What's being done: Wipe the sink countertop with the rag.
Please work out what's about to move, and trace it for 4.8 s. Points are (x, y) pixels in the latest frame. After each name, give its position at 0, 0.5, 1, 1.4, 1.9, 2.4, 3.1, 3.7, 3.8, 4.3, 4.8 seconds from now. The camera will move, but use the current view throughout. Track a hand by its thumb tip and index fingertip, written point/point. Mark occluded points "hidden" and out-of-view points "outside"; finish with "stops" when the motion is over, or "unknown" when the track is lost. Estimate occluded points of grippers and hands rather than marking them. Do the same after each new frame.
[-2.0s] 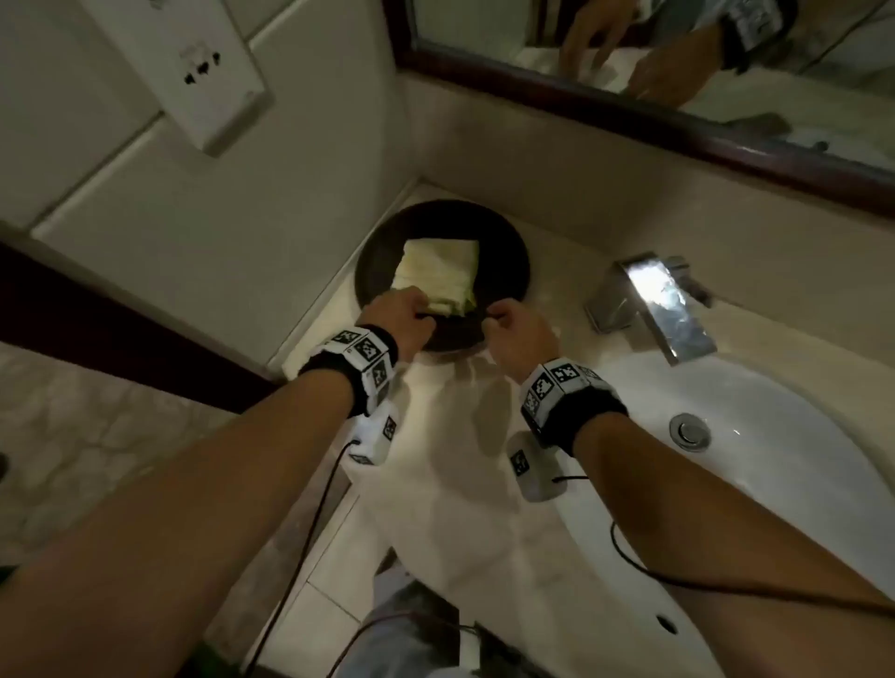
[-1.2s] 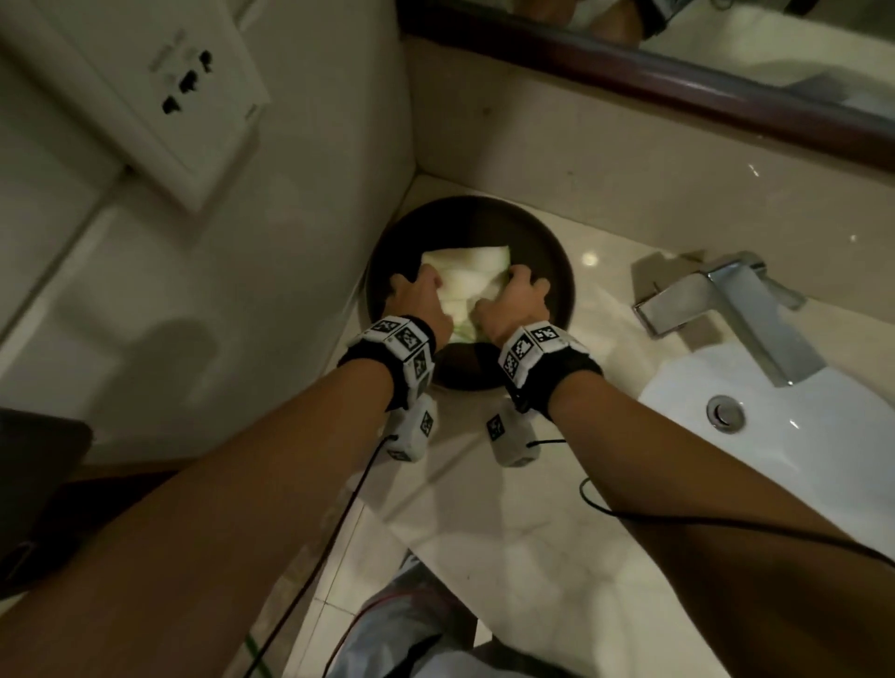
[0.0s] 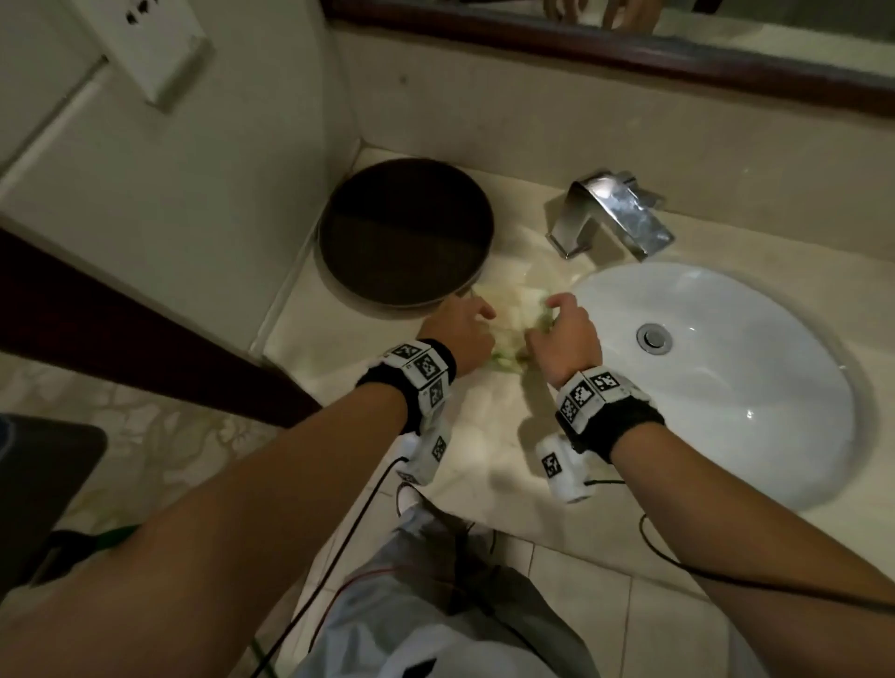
folded pale yellow rag with green trim: (510, 326) (505, 327) (511, 303) (489, 338) (477, 366) (487, 349) (456, 349) (399, 393) (406, 379) (399, 377) (451, 428)
left hand: (490, 336)/(493, 318) (420, 351)/(407, 316) (402, 364)/(398, 315) (399, 373)/(399, 315) (401, 367)/(398, 317) (401, 366)/(399, 318) (363, 383)/(362, 331) (350, 384)/(362, 330) (347, 386)/(362, 331) (349, 378)/(362, 330) (353, 398)/(360, 332)
right hand: (536, 333)/(546, 304) (484, 337)/(489, 301) (489, 308)/(502, 273) (462, 350)/(484, 312) (449, 377)/(470, 338) (455, 357)/(483, 323) (425, 356)/(454, 320) (369, 405)/(390, 364) (376, 392)/(397, 352) (362, 391)/(388, 350) (419, 439)/(446, 395)

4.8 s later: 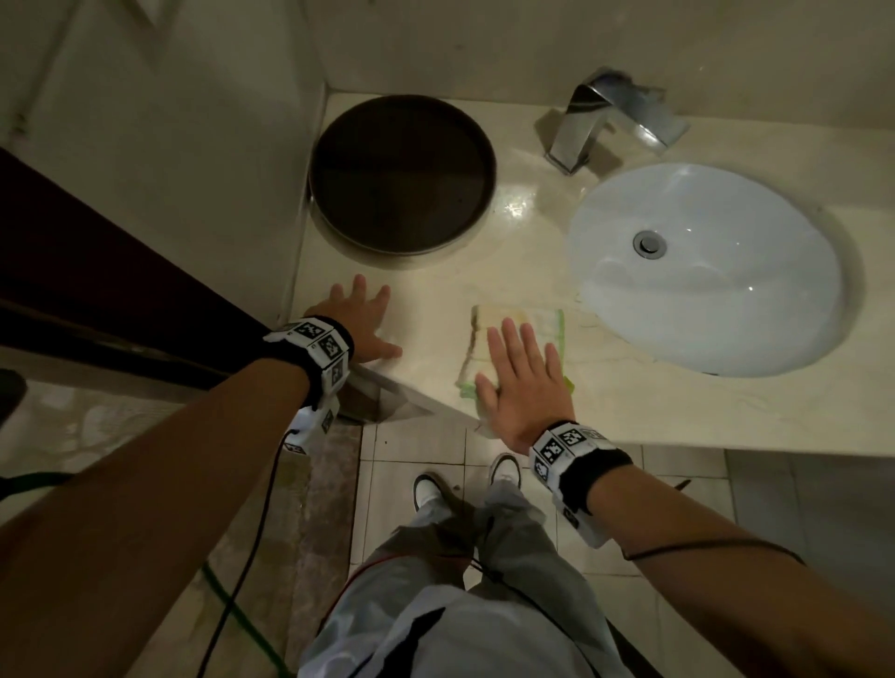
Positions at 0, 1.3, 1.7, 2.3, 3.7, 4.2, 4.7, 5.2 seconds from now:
folded pale yellow rag with green trim: (515, 354) (551, 391) (474, 367) (587, 354) (527, 299) (500, 318) (532, 211) (526, 256)
left hand: (399, 353)/(385, 287) (407, 360)/(384, 287) (411, 348)/(387, 286) (440, 354)/(433, 285) (434, 356)/(433, 284) (436, 256)/(434, 232) (437, 244)/(435, 220) (444, 250)/(437, 219)
right hand: (482, 374)/(495, 328) (498, 399)/(530, 358) (418, 385)/(441, 342) (547, 362)/(563, 324) (487, 314)/(497, 276) (473, 347)/(467, 307) (503, 226)/(502, 195) (493, 277)/(497, 240)

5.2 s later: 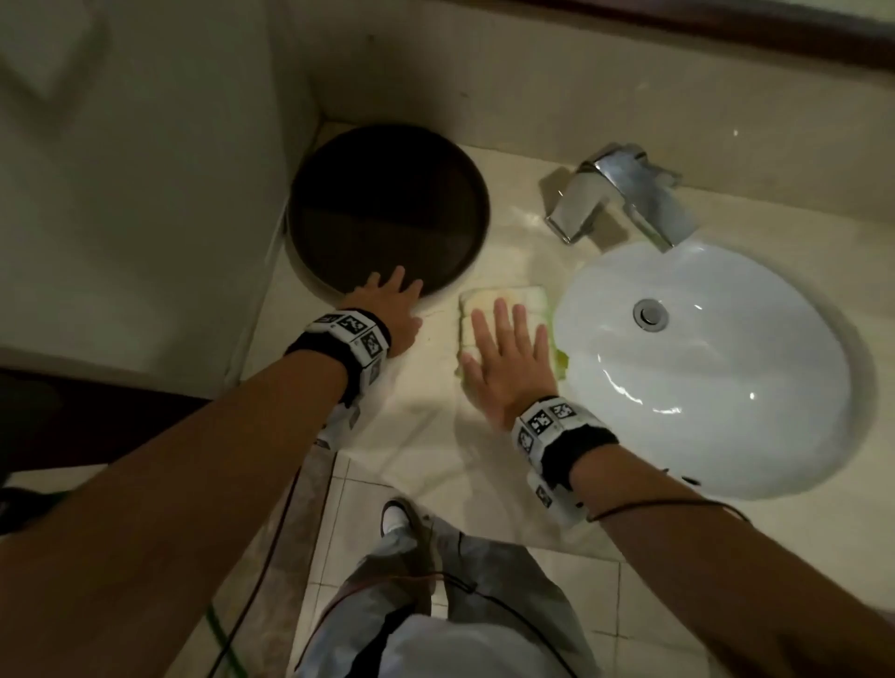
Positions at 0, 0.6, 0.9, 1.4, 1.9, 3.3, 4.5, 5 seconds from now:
folded pale yellow rag with green trim: (506, 334) (499, 476) (588, 515) (605, 494) (685, 525) (847, 585) (805, 558) (777, 543)
left hand: (418, 316)/(418, 277) (506, 418)/(519, 379) (547, 447)/(555, 399) (546, 463)/(563, 407) (553, 468)/(563, 405) (672, 546)/(679, 490) (654, 539)/(669, 491) (655, 539)/(675, 489)
right hand: (467, 353)/(477, 311) (449, 503)/(465, 451) (549, 533)/(563, 484) (560, 491)/(589, 449) (641, 530)/(660, 482) (797, 571)/(819, 531) (756, 548)/(773, 510) (729, 550)/(745, 502)

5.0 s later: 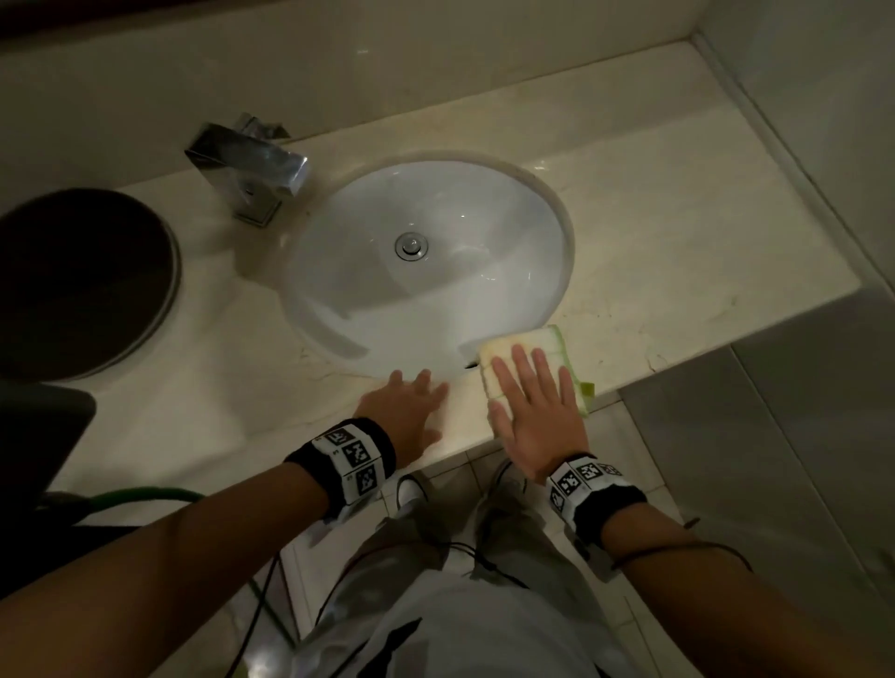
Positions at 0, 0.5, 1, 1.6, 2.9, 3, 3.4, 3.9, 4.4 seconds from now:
folded pale yellow rag with green trim: (530, 376) (595, 348) (554, 359) (670, 323) (610, 331) (609, 328) (627, 265) (607, 294) (632, 255)
left hand: (440, 430)/(445, 380) (448, 423)/(448, 379) (458, 389)/(449, 379) (559, 380)/(541, 331) (547, 373)/(539, 334) (546, 372)/(537, 335) (546, 372)/(540, 339) (544, 361)/(539, 331) (541, 365)/(536, 331)
right hand: (498, 403)/(500, 358) (550, 367)/(562, 325) (522, 396)/(515, 350) (633, 338)/(632, 303) (582, 357)/(576, 319) (582, 359)/(575, 320) (600, 284)/(591, 252) (592, 336)/(570, 300) (621, 280)/(595, 253)

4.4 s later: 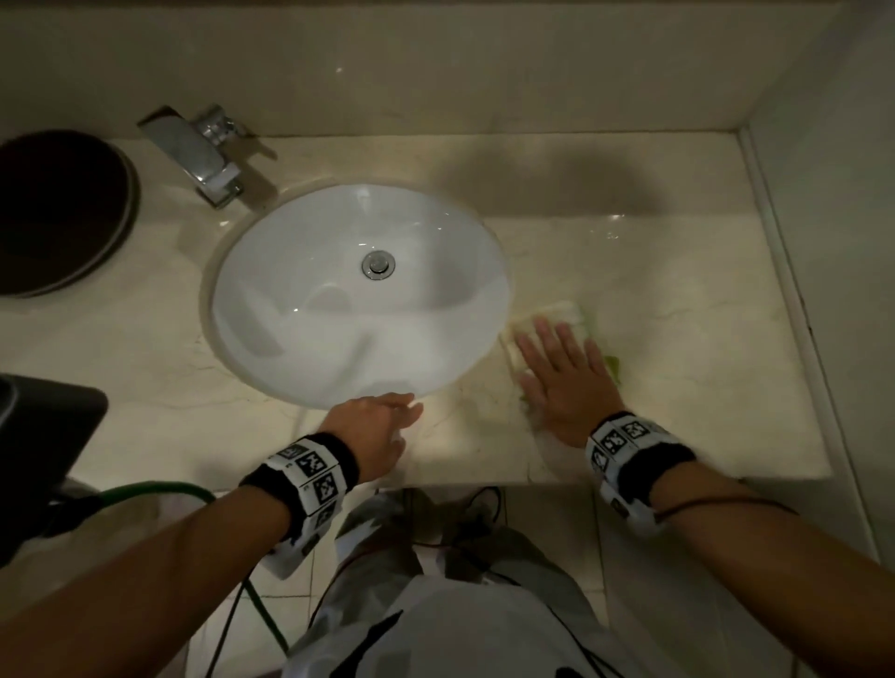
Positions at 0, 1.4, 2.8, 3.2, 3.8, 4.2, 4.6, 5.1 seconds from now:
folded pale yellow rag with green trim: (554, 350) (611, 420) (733, 423) (726, 418) (680, 391) (773, 418) (651, 370) (663, 359)
left hand: (407, 432)/(425, 395) (518, 446)/(526, 395) stops
right hand: (528, 374)/(522, 334) (556, 449)/(570, 403) (691, 438)/(697, 395) (675, 419)/(696, 383) (638, 414)/(641, 376) (716, 414)/(743, 381) (601, 381)/(621, 340) (631, 375)/(629, 336)

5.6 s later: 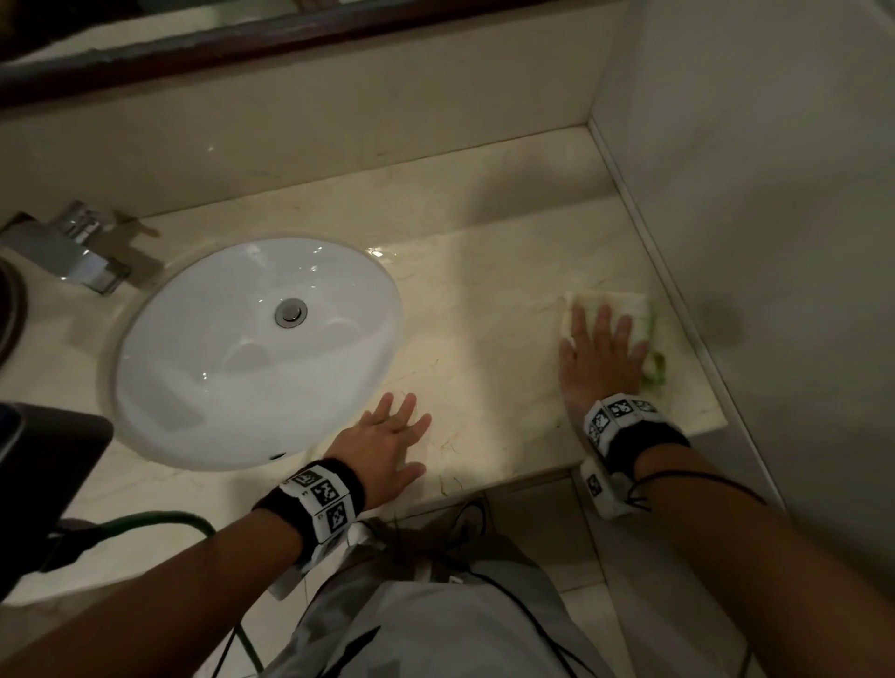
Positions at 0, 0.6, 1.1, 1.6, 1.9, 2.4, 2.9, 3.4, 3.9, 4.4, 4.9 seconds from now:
folded pale yellow rag with green trim: (608, 337) (521, 347) (578, 334) (469, 365) (461, 358) (439, 318) (425, 353) (427, 292) (572, 276) (447, 320) (559, 294)
left hand: (424, 462)/(428, 409) (424, 454)/(429, 408) (424, 452)/(431, 408) (408, 446)/(422, 409) (388, 428)/(396, 383) (372, 423)/(393, 384) (377, 419)/(393, 380) (383, 416)/(393, 380) (406, 422)/(395, 381) (404, 424)/(392, 382) (458, 370)/(452, 327)
right hand: (567, 345)/(579, 309) (493, 368)/(489, 332) (534, 342)/(549, 304) (438, 403)/(436, 364) (437, 393)/(431, 351) (406, 346)/(411, 310) (399, 389)/(392, 347) (398, 323)/(391, 284) (541, 294)/(543, 256) (420, 356)/(414, 312) (529, 321)/(522, 285)

